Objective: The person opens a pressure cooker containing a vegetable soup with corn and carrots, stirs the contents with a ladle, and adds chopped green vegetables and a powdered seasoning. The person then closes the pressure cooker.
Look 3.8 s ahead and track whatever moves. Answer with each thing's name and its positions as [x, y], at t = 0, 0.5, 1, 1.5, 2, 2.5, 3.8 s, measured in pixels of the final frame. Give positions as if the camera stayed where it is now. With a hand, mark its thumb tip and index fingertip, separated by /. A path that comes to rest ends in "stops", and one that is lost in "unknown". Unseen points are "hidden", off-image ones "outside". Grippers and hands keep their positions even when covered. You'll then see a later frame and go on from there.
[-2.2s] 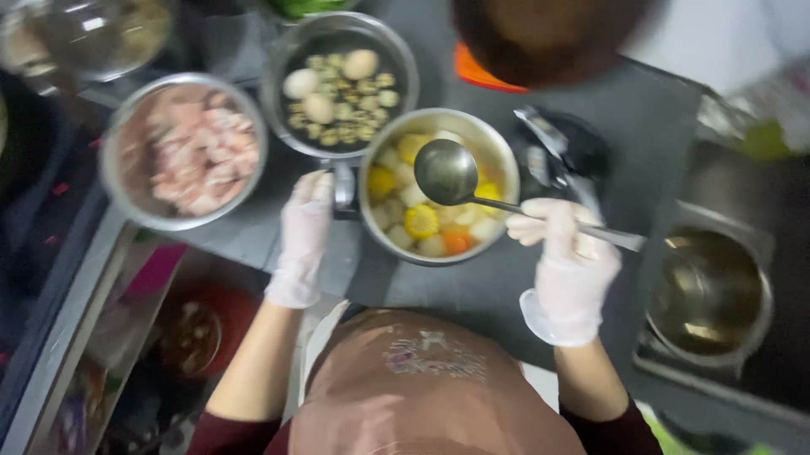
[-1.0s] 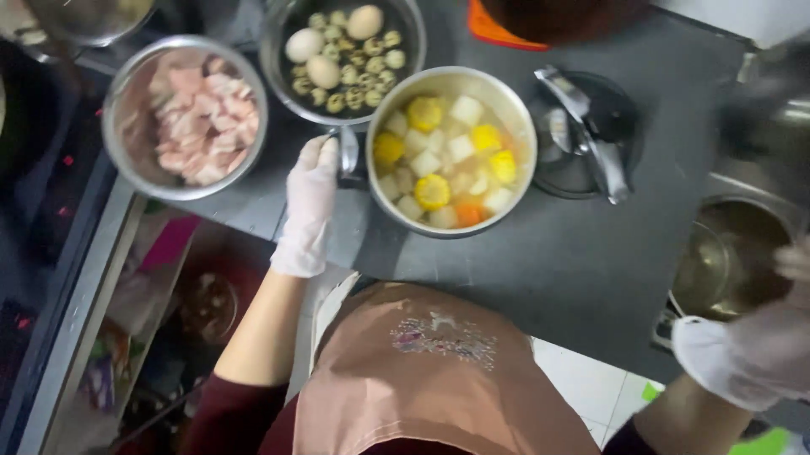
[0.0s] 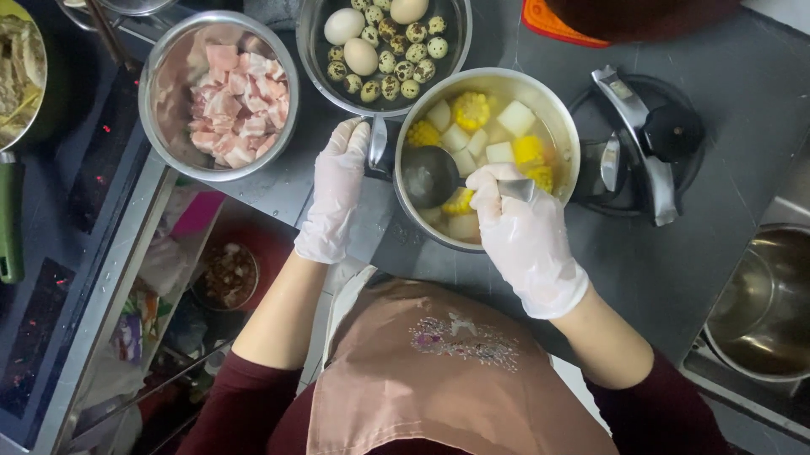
steel ladle: [445, 179] [453, 176] [456, 166] [464, 159] [461, 157] [491, 141] [468, 137]
left hand: [374, 124]/[370, 117] [376, 126]/[372, 118] [369, 129]/[365, 123] [367, 137]/[364, 129] [368, 160]/[366, 154] stops
right hand: [477, 178]/[480, 182] [493, 163]/[483, 184] [501, 154]/[490, 170] [524, 143]/[518, 157] [520, 132]/[520, 148] [570, 130]/[544, 138] [528, 103]/[517, 122]

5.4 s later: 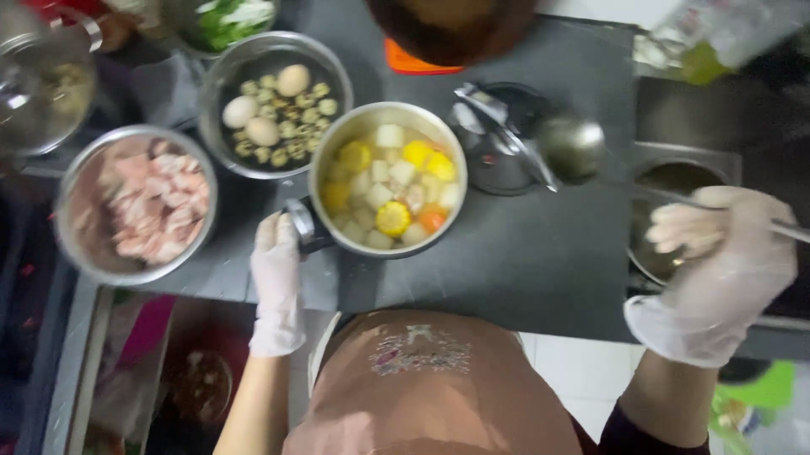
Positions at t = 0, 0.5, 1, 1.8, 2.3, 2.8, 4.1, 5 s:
steel ladle: [600, 169] [752, 210] [633, 194] [370, 157] [370, 157] [391, 186] [417, 164] [417, 159]
left hand: [284, 221]/[287, 215] [285, 215]/[290, 211] [294, 231]/[301, 229] [301, 241]/[301, 239] [301, 243]/[301, 239] [341, 266]/[341, 268] [355, 268]/[357, 267] [309, 159]/[306, 149]
right hand: [714, 196]/[684, 207] [734, 271]/[736, 269] [606, 170]/[574, 186] [384, 151]/[394, 162] [381, 146]/[386, 158] [411, 198]/[411, 198] [435, 169]/[433, 178] [445, 144]/[439, 158]

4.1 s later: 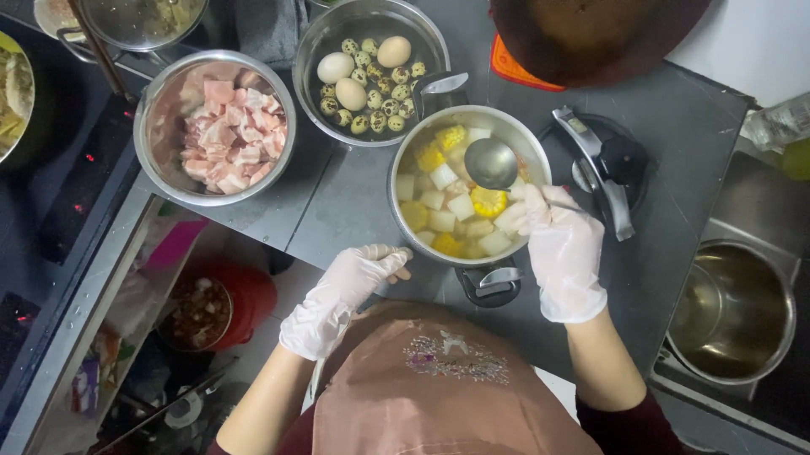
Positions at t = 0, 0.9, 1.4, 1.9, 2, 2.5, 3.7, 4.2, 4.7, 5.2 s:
steel ladle: [508, 176] [509, 171] [503, 164] [513, 185] [518, 183] [507, 176] hidden [789, 274] [487, 164] [496, 174]
left hand: [409, 257]/[407, 256] [398, 136]/[394, 125] [405, 98]/[399, 87] [381, 128]/[371, 115] [377, 135]/[367, 122] [374, 144]/[365, 130] [371, 139]/[362, 127] [371, 143]/[364, 131] [366, 153]/[359, 141] [368, 158]/[361, 148]
right hand: [525, 187]/[518, 194] [545, 165]/[531, 176] [543, 158]/[529, 172] [537, 197]/[529, 204] [544, 191]/[532, 198] [539, 174]/[531, 181] unknown

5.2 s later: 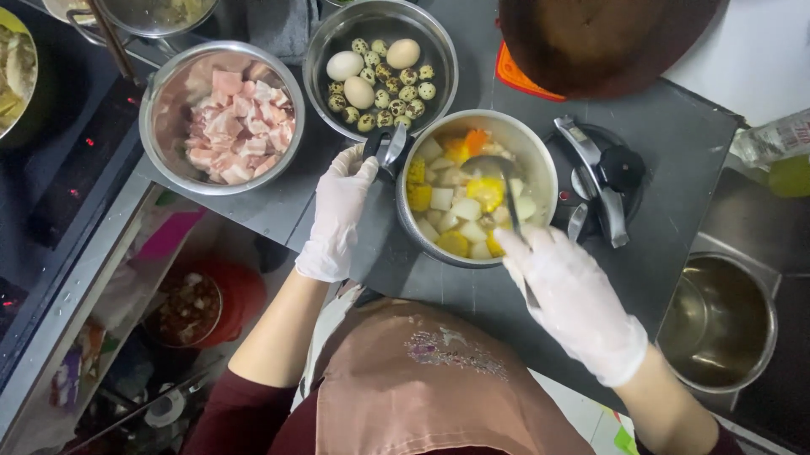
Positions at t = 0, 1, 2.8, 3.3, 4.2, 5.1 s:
steel ladle: [504, 181] [526, 162] [505, 232] stops
steel bowl of chopped greens: hidden hidden outside outside [502, 3] [533, 40]
handful of chopped greens with white stalks: hidden hidden outside [504, 9] [556, 62] [459, 221]
handful of chopped green herbs: hidden hidden outside outside [477, 26] [493, 51]
left hand: [377, 160]/[370, 150] [377, 162]/[369, 151] outside [415, 22]/[423, 26] [426, 51]/[402, 23] [444, 76]/[426, 62]
right hand: [508, 263]/[498, 234] [547, 237]/[537, 217] [645, 185]/[623, 179] [482, 75]/outside [530, 84]/[538, 37] [486, 104]/[503, 12]

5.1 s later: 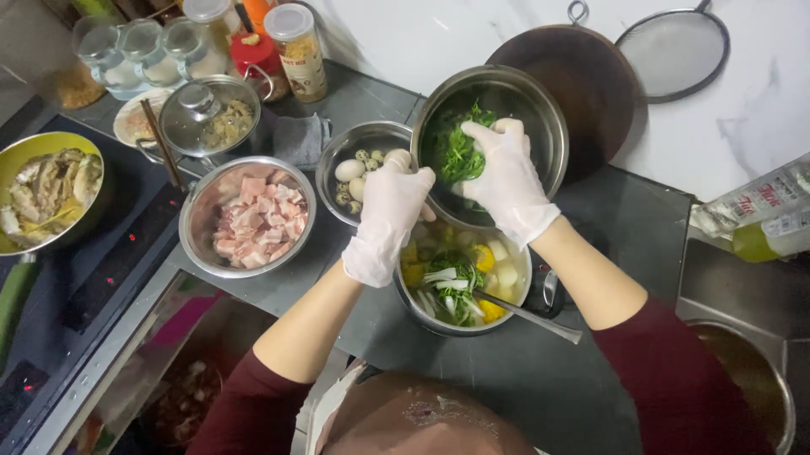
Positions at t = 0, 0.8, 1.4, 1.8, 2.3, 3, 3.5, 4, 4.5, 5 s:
steel bowl of chopped greens: [490, 147] [468, 131] [449, 125] [444, 124] [449, 125] [484, 156] [472, 153] [437, 117] [380, 73] [359, 95]
handful of chopped green herbs: [463, 154] [488, 199] [453, 271] stops
left hand: [425, 174]/[413, 164] [411, 165]/[399, 154] [392, 161]/[384, 152] [390, 158]/[386, 159] [396, 157]/[382, 149] [423, 180]/[410, 169] [414, 180]/[408, 172] [382, 136]/[377, 138] [342, 99]/[345, 100] [328, 113]/[324, 117]
right hand: [462, 192]/[467, 129] [498, 211]/[484, 181] [472, 265]/[461, 254] [467, 271]/[482, 263] [457, 267]/[459, 251] [470, 167]/[452, 151] [499, 153]/[488, 143] [477, 248]/[463, 230] [500, 258]/[477, 251] [502, 237]/[486, 227]

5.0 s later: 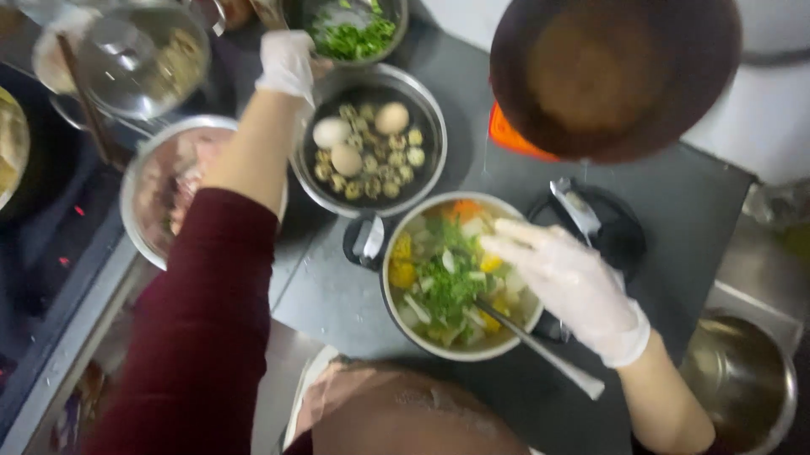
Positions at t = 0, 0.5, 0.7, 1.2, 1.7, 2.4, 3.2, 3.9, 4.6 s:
steel ladle: [501, 318] [501, 318] [496, 327] [506, 265] [492, 265] [509, 300] [508, 318] [466, 263] [494, 284]
steel bowl of chopped greens: [347, 18] hidden hidden hidden [301, 131] stops
left hand: [307, 43]/[303, 48] [288, 103]/[297, 109] [318, 185]/[307, 156] [356, 225]/[353, 207] [362, 225]/[362, 217] [296, 301]/[309, 281] [300, 321]/[311, 300] [298, 315]/[310, 295] [284, 305]/[295, 283]
right hand: [518, 262]/[498, 248] [566, 404]/[591, 329] [544, 360]/[534, 332] [547, 354]/[531, 328] [518, 345]/[506, 320] [556, 360]/[541, 337] [543, 349]/[537, 347] [492, 309]/[488, 301] [525, 355]/[518, 336]

